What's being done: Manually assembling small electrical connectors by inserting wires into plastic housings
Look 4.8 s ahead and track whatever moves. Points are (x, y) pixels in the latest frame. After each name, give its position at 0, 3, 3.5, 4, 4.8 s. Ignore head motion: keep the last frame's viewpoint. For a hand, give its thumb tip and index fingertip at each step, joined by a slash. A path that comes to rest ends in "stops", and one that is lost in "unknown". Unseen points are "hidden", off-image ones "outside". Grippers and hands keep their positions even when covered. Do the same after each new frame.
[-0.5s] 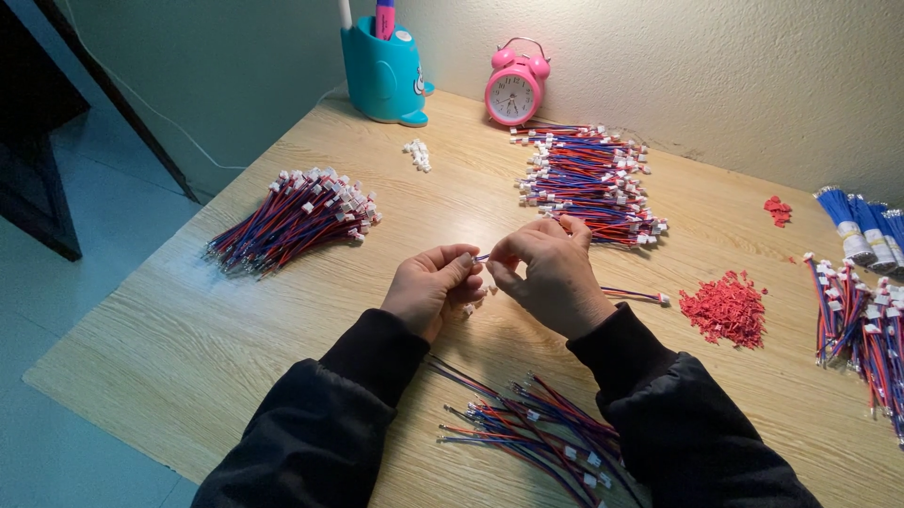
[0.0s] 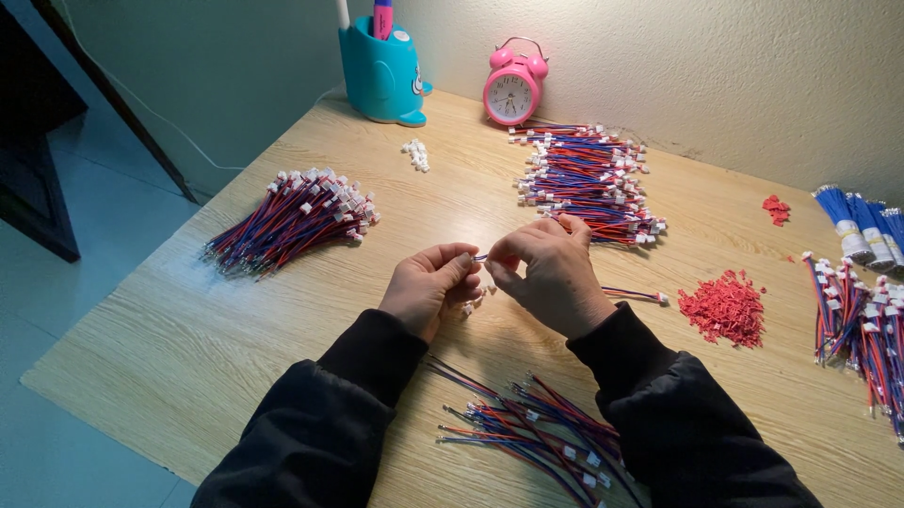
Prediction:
red and blue wire pair with white connectors: (489, 257) (497, 251) (518, 255) (549, 278) (550, 262)
left hand: (470, 257)/(475, 252) (448, 256)/(448, 248) (467, 258)/(465, 249) (501, 271)/(504, 264) (543, 261)/(545, 233)
right hand: (491, 267)/(494, 263) outside unknown

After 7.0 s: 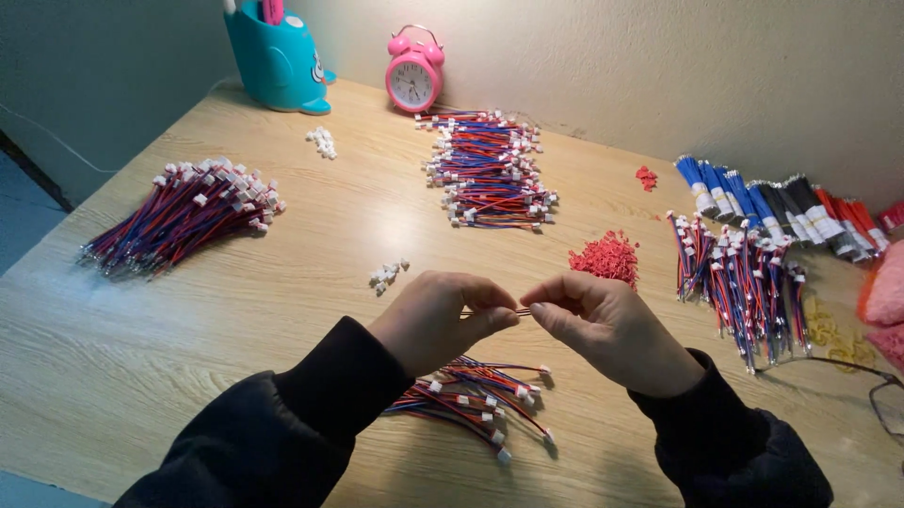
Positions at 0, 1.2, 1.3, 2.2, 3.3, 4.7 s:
red and blue wire pair with white connectors: (518, 312) (455, 277) (455, 279) (461, 281) (452, 275) (446, 284)
left hand: (510, 316)/(510, 300) (439, 284)/(444, 278) (441, 287)/(444, 282) (450, 280)/(450, 276) (403, 265)/(398, 262) (435, 277)/(434, 276)
right hand: (530, 310)/(520, 300) (471, 282)/(464, 288) (470, 283)/(462, 287) (466, 281)/(459, 275) (459, 274)/(455, 273) (452, 283)/(451, 284)

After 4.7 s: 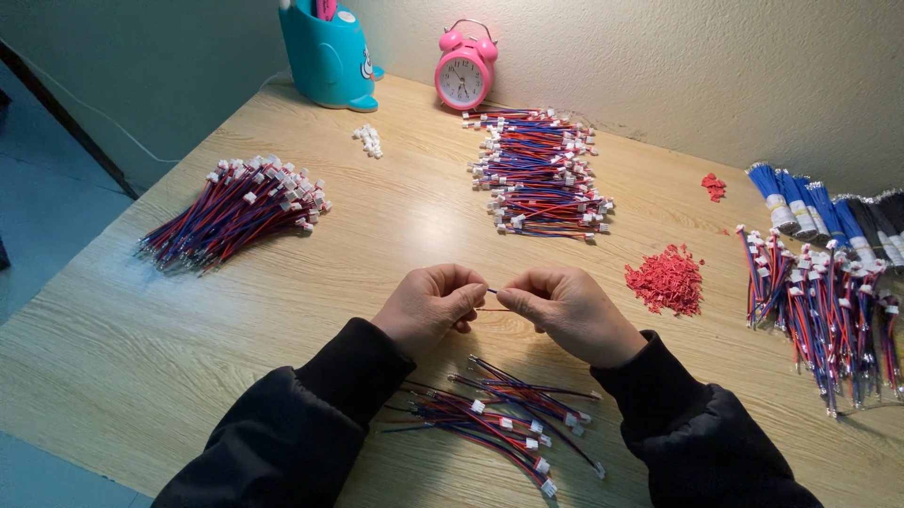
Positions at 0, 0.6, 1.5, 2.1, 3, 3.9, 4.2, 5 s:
red and blue wire pair with white connectors: (496, 298) (487, 278) stops
left hand: (485, 289)/(483, 288) (476, 270)/(478, 270) (468, 274)/(468, 277) (465, 275)/(467, 271) (458, 265)/(465, 263) (462, 270)/(470, 266) stops
right hand: (504, 298)/(502, 298) (493, 278)/(493, 283) (482, 283)/(483, 283) (484, 277)/(485, 280) (487, 286)/(487, 284) stops

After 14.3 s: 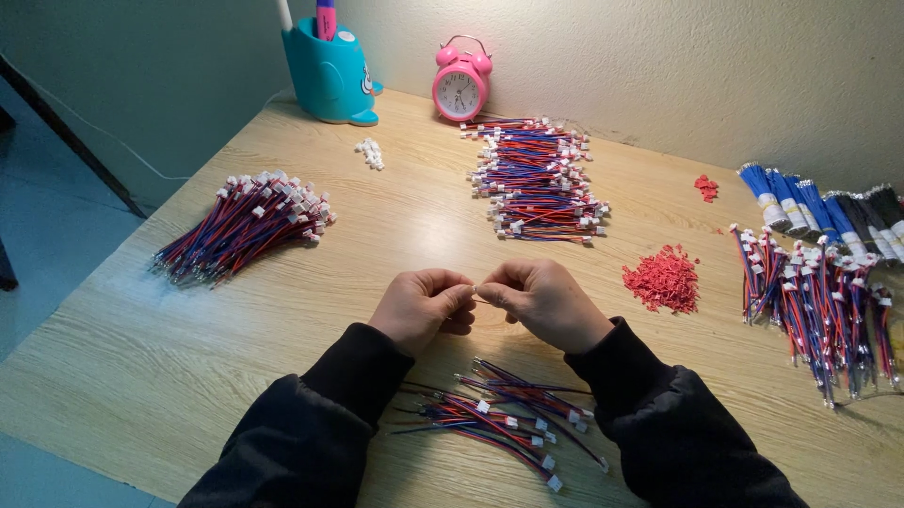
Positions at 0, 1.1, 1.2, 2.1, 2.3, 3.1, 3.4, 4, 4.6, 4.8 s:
red and blue wire pair with white connectors: (480, 295) (473, 282) (473, 280) (478, 278) (479, 278) (507, 265) stops
small white connector housing: hidden (463, 282) (463, 281) (464, 278) (467, 280) (472, 266) (470, 268) (466, 274) stops
red and blue wire pair with white connectors: (554, 388) (554, 388) (554, 388) (554, 388) (554, 388) (554, 388) (542, 387) (566, 345) (545, 331) (535, 325)
left hand: (474, 289)/(477, 289) (462, 273)/(460, 269) (462, 273)/(460, 267) (459, 274)/(465, 271) (461, 274)/(467, 271) (467, 268)/(467, 256) (480, 278)/(478, 244) (548, 337)/(551, 320) (517, 330)/(522, 331) (481, 324)/(486, 327)
right hand: (481, 293)/(481, 294) (478, 288)/(476, 282) (478, 287)/(475, 282) (485, 284)/(490, 282) (485, 281)/(489, 282) (527, 299)/(521, 279) (578, 394)/(576, 379) (564, 349)/(558, 317) (566, 330)/(567, 303) (583, 323)/(585, 303)

